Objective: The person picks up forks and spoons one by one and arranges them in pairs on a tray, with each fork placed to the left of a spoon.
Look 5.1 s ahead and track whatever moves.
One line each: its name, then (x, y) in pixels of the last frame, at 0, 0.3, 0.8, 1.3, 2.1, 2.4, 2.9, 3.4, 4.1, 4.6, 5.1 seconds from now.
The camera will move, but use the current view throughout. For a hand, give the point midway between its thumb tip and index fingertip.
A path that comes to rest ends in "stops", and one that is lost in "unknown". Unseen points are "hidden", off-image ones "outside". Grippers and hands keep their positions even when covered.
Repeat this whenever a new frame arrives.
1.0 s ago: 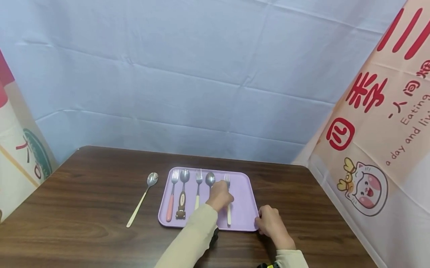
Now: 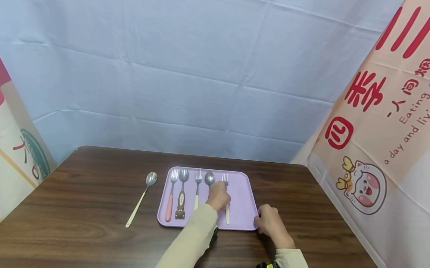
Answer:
left hand: (231, 196) (230, 196) (230, 196) (233, 197) (231, 204) (229, 204) (225, 201) (219, 199) (208, 197) (200, 197) (186, 199)

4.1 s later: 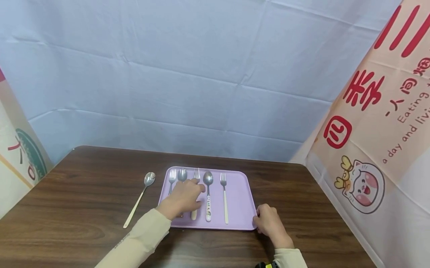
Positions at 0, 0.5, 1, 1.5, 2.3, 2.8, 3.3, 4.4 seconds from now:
left hand: (207, 197) (198, 197) (185, 199) (175, 195) (154, 200) (148, 203) (141, 206) (140, 204)

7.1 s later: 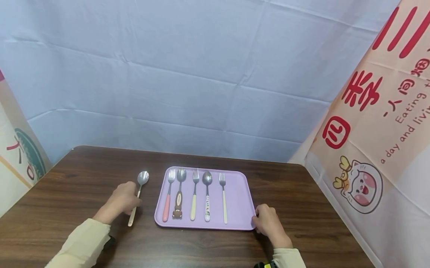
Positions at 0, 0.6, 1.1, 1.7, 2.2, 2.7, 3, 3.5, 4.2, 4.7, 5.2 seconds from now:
spoon with slim cream handle: (138, 197) (148, 197) (157, 194) (174, 192) (183, 193) (194, 194) (197, 195) (209, 196) (221, 198) (228, 200) (230, 200)
left hand: (141, 201) (152, 201) (161, 198) (177, 194) (186, 195) (196, 196) (203, 197) (213, 199) (224, 202) (232, 202) (235, 202)

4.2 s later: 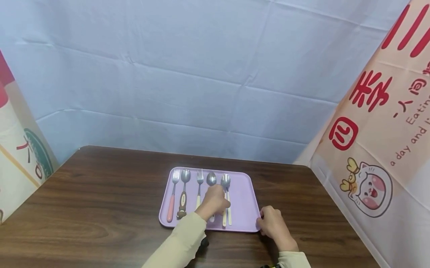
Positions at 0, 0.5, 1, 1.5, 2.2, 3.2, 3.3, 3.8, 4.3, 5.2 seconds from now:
spoon with slim cream handle: (225, 199) (232, 201) (234, 201) (237, 201) stops
left hand: (228, 203) (236, 203) (240, 203) (242, 202) (243, 200) stops

